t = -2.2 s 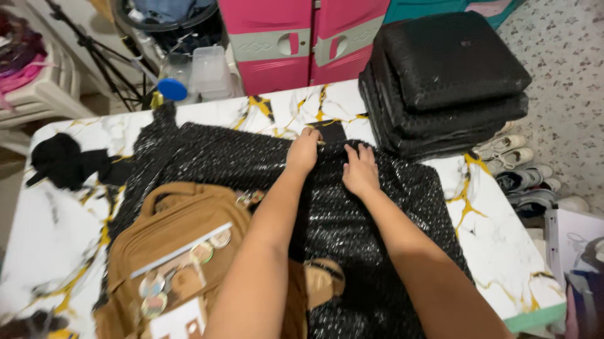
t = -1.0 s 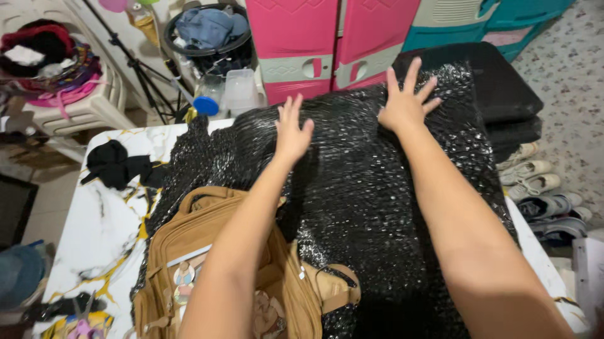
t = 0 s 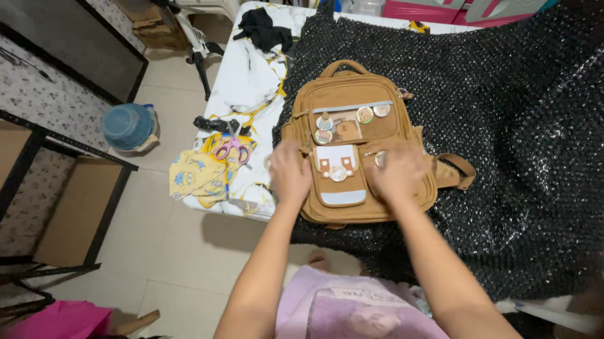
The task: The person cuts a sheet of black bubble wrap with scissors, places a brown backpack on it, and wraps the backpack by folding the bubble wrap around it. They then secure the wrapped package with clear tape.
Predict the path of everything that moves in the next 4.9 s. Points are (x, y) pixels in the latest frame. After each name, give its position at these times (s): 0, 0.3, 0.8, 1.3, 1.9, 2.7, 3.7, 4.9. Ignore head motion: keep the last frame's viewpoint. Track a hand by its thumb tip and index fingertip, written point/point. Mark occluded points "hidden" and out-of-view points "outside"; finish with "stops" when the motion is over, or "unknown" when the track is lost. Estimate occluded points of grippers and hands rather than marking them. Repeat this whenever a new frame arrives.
black bubble wrap sheet: (453, 132) (453, 132) (453, 132) (453, 132) (544, 178) (527, 169) (451, 124) (453, 138)
brown backpack: (354, 146) (352, 150) (365, 148) (371, 145) (418, 152) (418, 152) (381, 131) (383, 121)
left hand: (308, 166)/(299, 149) (295, 173)/(284, 150) (310, 150)/(299, 138) (336, 160)/(319, 139) (553, 263)/(558, 247) (552, 216)/(538, 204) (329, 145)/(333, 128) (385, 197)/(393, 167)
right hand: (370, 170)/(389, 149) (411, 163)/(431, 156) (425, 178)/(439, 168) (420, 181)/(440, 169) (551, 243)/(588, 239) (582, 230)/(580, 197) (429, 161)/(451, 153) (456, 159)/(482, 150)

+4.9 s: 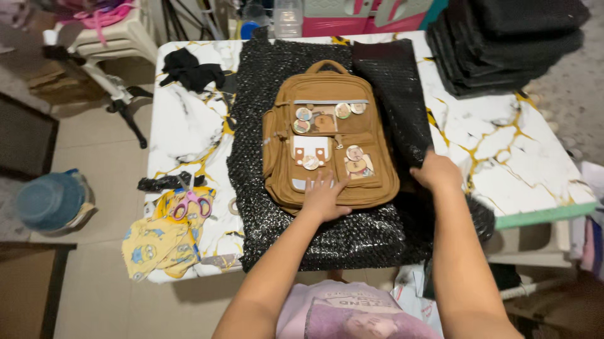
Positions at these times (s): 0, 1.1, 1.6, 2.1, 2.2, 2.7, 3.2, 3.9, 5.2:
black bubble wrap sheet: (392, 141) (318, 146) (332, 144) (345, 141) (346, 133) (349, 135) (340, 138) (342, 140) (345, 133)
brown backpack: (326, 139) (264, 121) (272, 140) (296, 159) (298, 150) (287, 142) (332, 149) stops
left hand: (348, 212)/(347, 180) (270, 157)/(263, 159) (292, 185)/(287, 189) (314, 188)/(315, 170) (318, 182)/(317, 175) (323, 157)/(322, 164) (304, 157)/(311, 163) (309, 169)/(310, 169) (311, 174)/(317, 170)
right hand: (400, 163)/(419, 147) (312, 181)/(321, 160) (282, 170)/(301, 148) (322, 158)/(319, 152) (322, 162)/(318, 157) (316, 179)/(325, 157) (337, 209)/(334, 171) (329, 208)/(324, 175) (335, 182)/(328, 168)

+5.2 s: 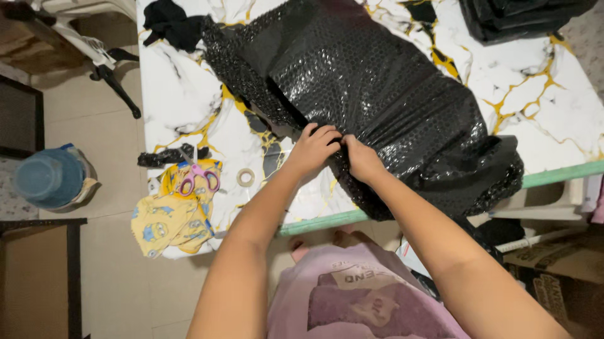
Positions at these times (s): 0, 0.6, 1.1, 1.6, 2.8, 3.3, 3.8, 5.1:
left hand: (327, 153)/(334, 148) (327, 157)/(333, 151) (344, 144)/(351, 142) (346, 146)/(343, 138) (334, 169)/(344, 144) (345, 163)/(341, 153) (353, 136)/(360, 130) (356, 131)/(357, 133)
right hand: (352, 158)/(344, 143) (347, 154)/(345, 141) (381, 116)/(371, 109) (344, 160)/(358, 139) (352, 149)/(350, 131) (350, 156)/(349, 131) (351, 168)/(353, 145) (420, 164)/(422, 167)

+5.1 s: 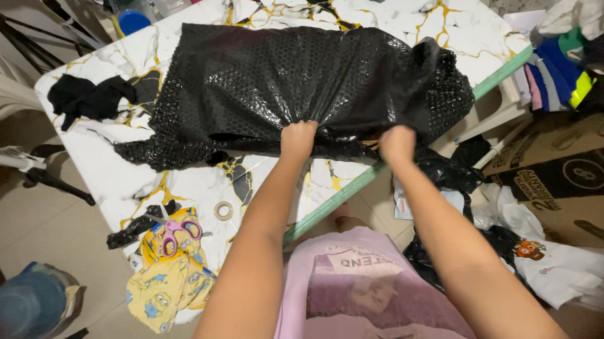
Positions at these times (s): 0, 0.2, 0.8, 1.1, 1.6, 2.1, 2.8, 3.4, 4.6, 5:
left hand: (308, 128)/(310, 129) (308, 128)/(312, 127) (309, 129)/(312, 128) (311, 128)/(312, 128) (312, 127)/(313, 127) (312, 128)/(315, 127) (309, 164)/(308, 156) (313, 159)/(307, 140) (276, 155)/(273, 166) (295, 170)/(298, 159)
right hand: (378, 132)/(381, 133) (366, 159)/(384, 151) (417, 145)/(420, 142) (440, 146)/(439, 143) (455, 103)/(466, 96) (419, 88)/(419, 84) (327, 133)/(314, 129) (320, 129)/(317, 121) (317, 177)/(305, 156) (317, 170)/(306, 157)

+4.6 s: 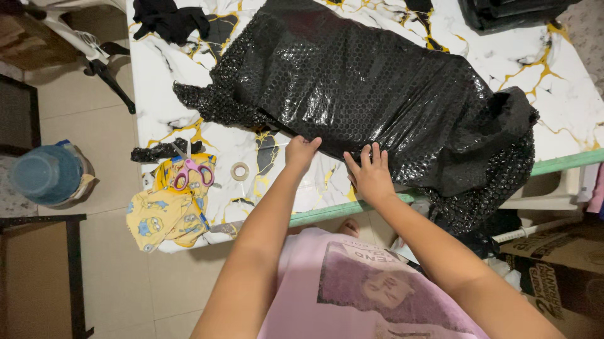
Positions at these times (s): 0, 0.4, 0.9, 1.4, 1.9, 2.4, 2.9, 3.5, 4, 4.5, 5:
black bubble wrap sheet: (363, 99) (362, 95) (366, 109) (357, 105) (352, 102) (348, 107) stops
clear tape roll: (240, 170) (240, 170) (240, 170) (240, 170) (277, 181) (311, 160) (319, 164) stops
pink-handled scissors: (191, 169) (191, 169) (191, 169) (187, 167) (227, 171) (213, 173) stops
yellow printed cloth: (170, 209) (170, 209) (170, 209) (159, 209) (180, 199) (165, 200) stops
small black bubble wrap scrap: (162, 151) (162, 151) (162, 151) (162, 151) (204, 143) (192, 145) stops
left hand: (319, 139)/(311, 147) (333, 160)/(341, 151) (314, 165)/(320, 160) (230, 171)/(203, 167) (269, 186)/(260, 179) (305, 170)/(295, 156) (312, 165)/(313, 166) (316, 166)/(318, 168) (318, 167)/(321, 168) (313, 167)/(316, 171) (313, 168)/(315, 172)
right hand: (349, 176)/(347, 152) (352, 169)/(347, 153) (321, 147)/(334, 143) (296, 156)/(328, 137) (302, 154)/(325, 138) (314, 170)/(314, 163) (316, 168)/(317, 157) (324, 165)/(321, 151) (321, 164)/(317, 157) stops

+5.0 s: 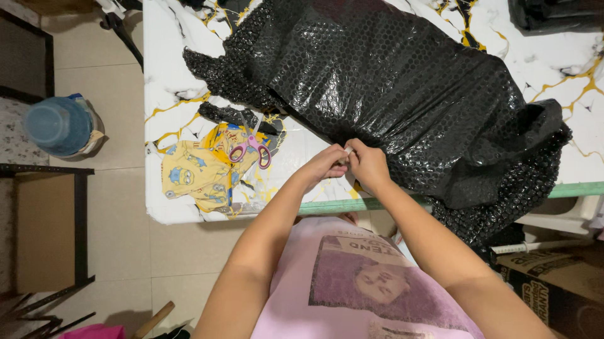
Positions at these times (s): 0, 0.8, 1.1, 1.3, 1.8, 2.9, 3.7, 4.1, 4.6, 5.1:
clear tape roll: (347, 152) (345, 150) (344, 151) (346, 151) (344, 148) (341, 150) (348, 144) (348, 151) (342, 171) (342, 163)
left hand: (344, 155)/(344, 159) (343, 161)/(341, 152) (333, 150)/(342, 141) (335, 146)/(338, 145) (341, 145)/(340, 135) (328, 156)/(326, 155) (342, 130)/(340, 127) (343, 138)/(344, 132) (345, 147)/(371, 125) (343, 149)/(367, 117)
right hand: (351, 153)/(347, 145) (350, 150)/(347, 143) (349, 151)/(346, 146) (350, 151)/(347, 148) (343, 144)/(346, 140) (344, 162)/(341, 146) (354, 138)/(348, 145) (347, 147)/(345, 147) (346, 160)/(347, 155) (350, 151)/(347, 154)

